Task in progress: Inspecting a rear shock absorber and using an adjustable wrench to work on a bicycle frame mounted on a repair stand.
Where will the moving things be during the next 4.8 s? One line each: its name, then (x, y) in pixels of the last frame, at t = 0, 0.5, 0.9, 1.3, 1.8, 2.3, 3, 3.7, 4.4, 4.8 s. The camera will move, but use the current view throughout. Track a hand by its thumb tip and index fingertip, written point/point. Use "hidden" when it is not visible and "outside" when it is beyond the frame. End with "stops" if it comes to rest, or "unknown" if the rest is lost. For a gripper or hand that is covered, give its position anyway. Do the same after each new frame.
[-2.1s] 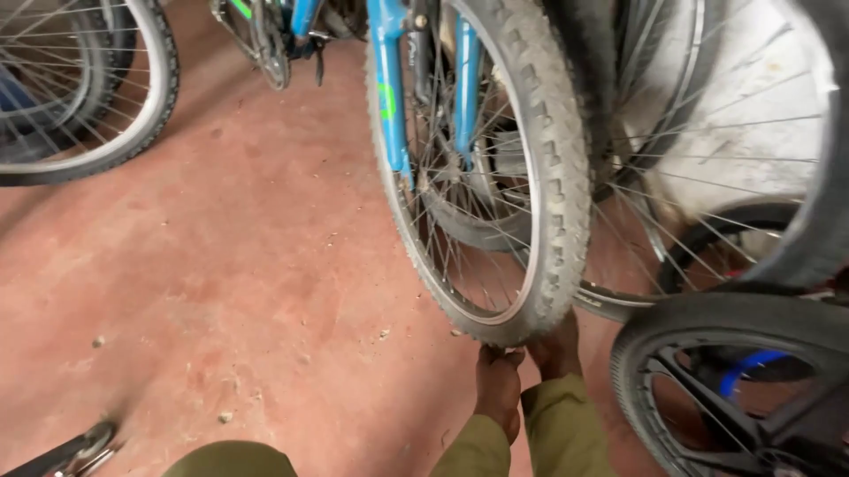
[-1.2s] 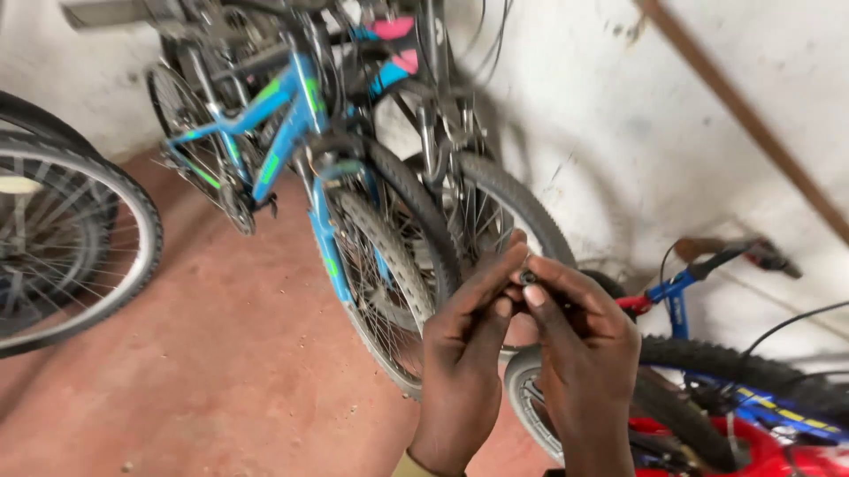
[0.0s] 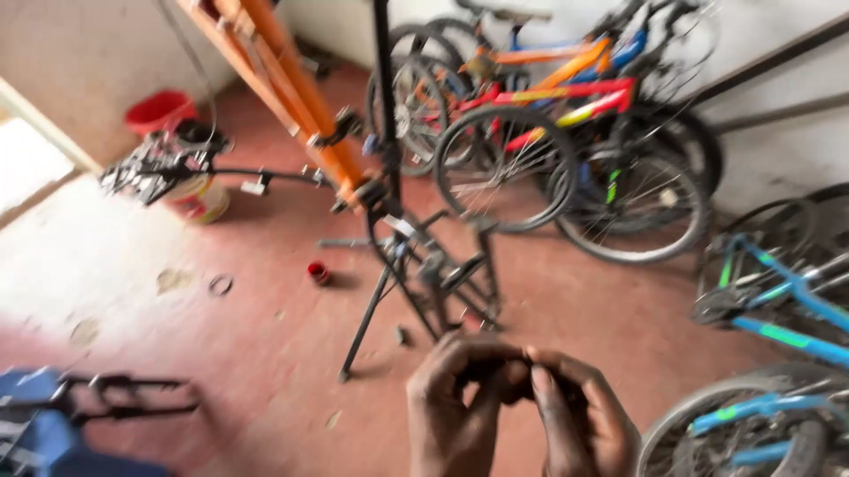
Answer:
left hand: (522, 364)/(518, 353) (263, 335)/(269, 334) (108, 352)/(112, 352) outside outside outside outside outside outside outside
right hand: (535, 372)/(530, 351) (370, 279)/(380, 265) (379, 254)/(378, 310) (20, 368)/(28, 358) outside outside outside outside (10, 401)/(0, 437) outside

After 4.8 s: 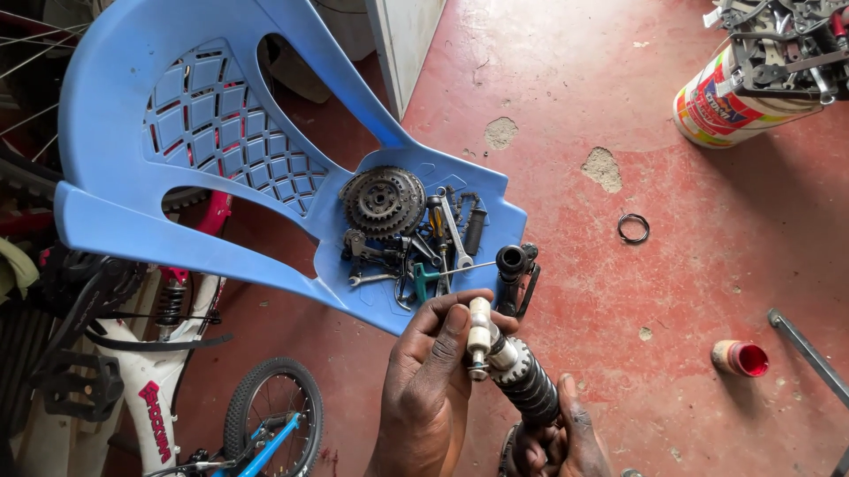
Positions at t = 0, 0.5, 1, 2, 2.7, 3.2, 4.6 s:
coil-spring rear shock absorber: (520, 378) (505, 363) (456, 359) (432, 378) (448, 429) (452, 437) hidden
small dark metal screw: hidden hidden hidden hidden (545, 386) (525, 376) hidden
left hand: (457, 312)/(487, 297) (424, 298)/(481, 286) (354, 309)/(405, 293) (330, 309)/(379, 289) (339, 325)/(418, 367) (338, 329)/(425, 365) unknown
right hand: (571, 376)/(547, 453) (576, 372)/(538, 450) (549, 387)/(528, 376) (491, 425)/(511, 370) (560, 381)/(539, 364) (529, 399)/(511, 351) unknown

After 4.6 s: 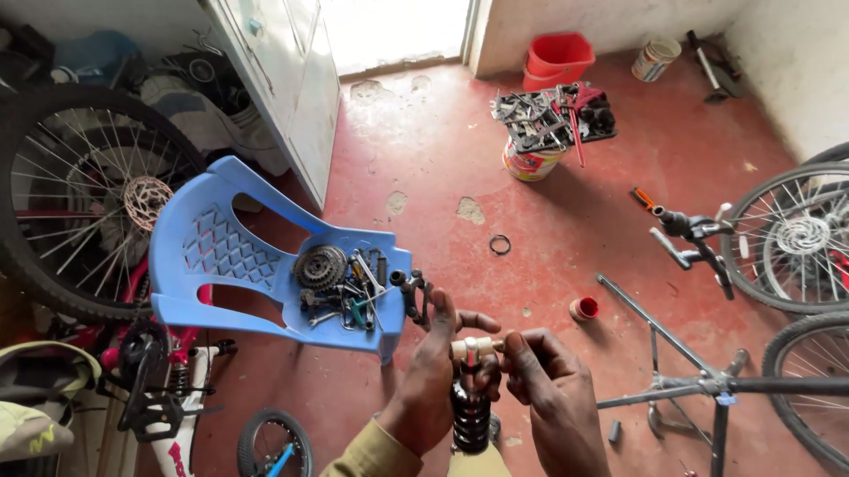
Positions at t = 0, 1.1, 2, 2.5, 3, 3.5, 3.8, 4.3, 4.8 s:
coil-spring rear shock absorber: (471, 401) (543, 389) outside outside outside outside outside outside outside
left hand: (433, 291)/(491, 333) (590, 316)/(601, 338) outside outside outside outside outside outside outside
right hand: (511, 337)/(500, 355) (585, 354)/(583, 364) outside outside outside outside outside outside outside

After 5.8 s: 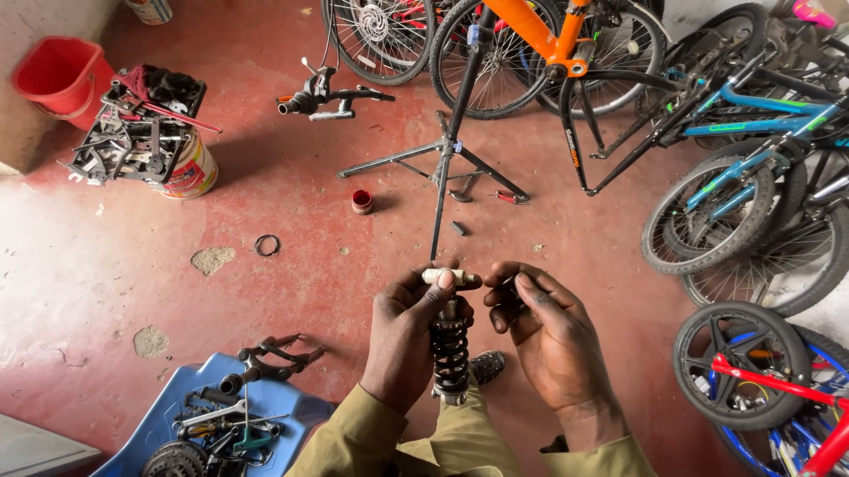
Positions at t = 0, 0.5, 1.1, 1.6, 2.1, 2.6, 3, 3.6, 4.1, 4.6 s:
coil-spring rear shock absorber: (450, 344) (448, 350) (444, 352) (453, 360) (453, 369) (450, 367) (451, 367) (452, 364) (446, 363) (445, 354)
small dark metal screw: hidden hidden (482, 291) hidden hidden hidden hidden (484, 294) (474, 295) (510, 275)
left hand: (451, 273)/(460, 273) (454, 282)/(462, 271) (455, 291)/(459, 273) (467, 295)/(468, 278) (466, 296)/(478, 287) (453, 292)/(464, 278) (453, 288)/(467, 279) (453, 286)/(467, 277) (449, 286)/(466, 278) (446, 284)/(462, 271)
right hand: (521, 280)/(496, 272) (487, 294)/(483, 287) (485, 306)/(483, 283) (489, 307)/(484, 293) (471, 319)/(466, 289) (493, 320)/(486, 304) (510, 303)/(488, 287) (494, 301)/(482, 288) (481, 300)/(473, 288) (518, 286)/(500, 275)

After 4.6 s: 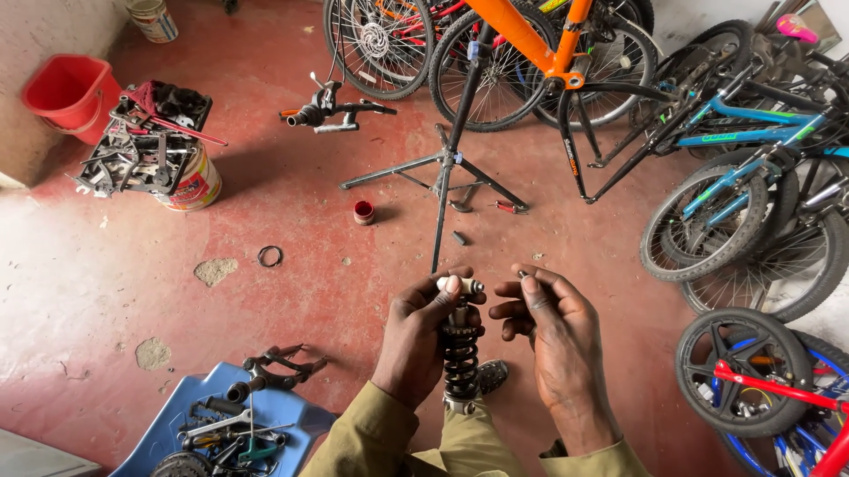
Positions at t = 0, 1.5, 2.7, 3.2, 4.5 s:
coil-spring rear shock absorber: (460, 350) (456, 357) (421, 376) (424, 377) (271, 459)
small dark metal screw: (521, 273) (475, 284) (467, 316) (454, 317) hidden
left hand: (460, 282)/(475, 271) (442, 282)/(457, 280) (439, 310)/(445, 307) (438, 313)/(444, 300) (216, 462)/(218, 447)
right hand: (529, 283)/(511, 273) (494, 291)/(471, 277) (471, 296)/(480, 332) (465, 309)/(467, 327) outside/(294, 436)

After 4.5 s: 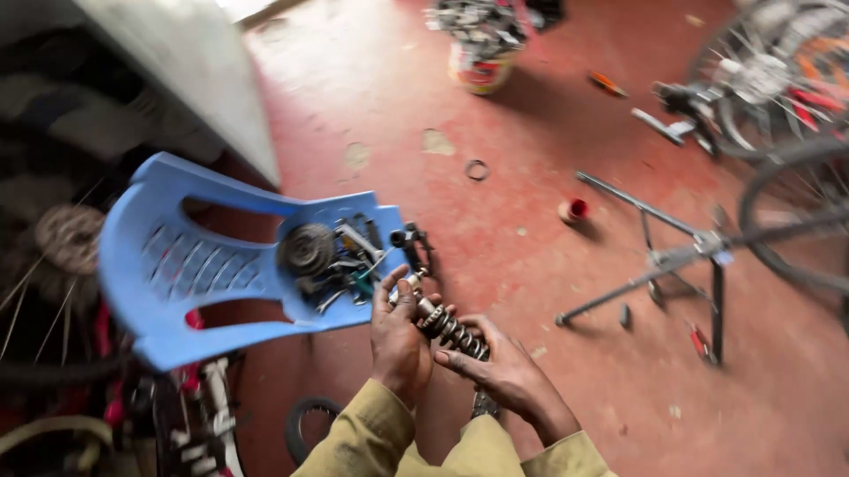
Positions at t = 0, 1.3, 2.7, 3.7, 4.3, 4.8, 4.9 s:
coil-spring rear shock absorber: (447, 327) (334, 302) hidden (338, 294) (338, 294) hidden hidden
left hand: (403, 282)/(408, 272) (317, 302)/(295, 305) outside (666, 187)/(658, 177) outside outside outside
right hand: (437, 355)/(453, 324) (345, 299)/(351, 282) outside (668, 194)/(645, 192) outside outside outside

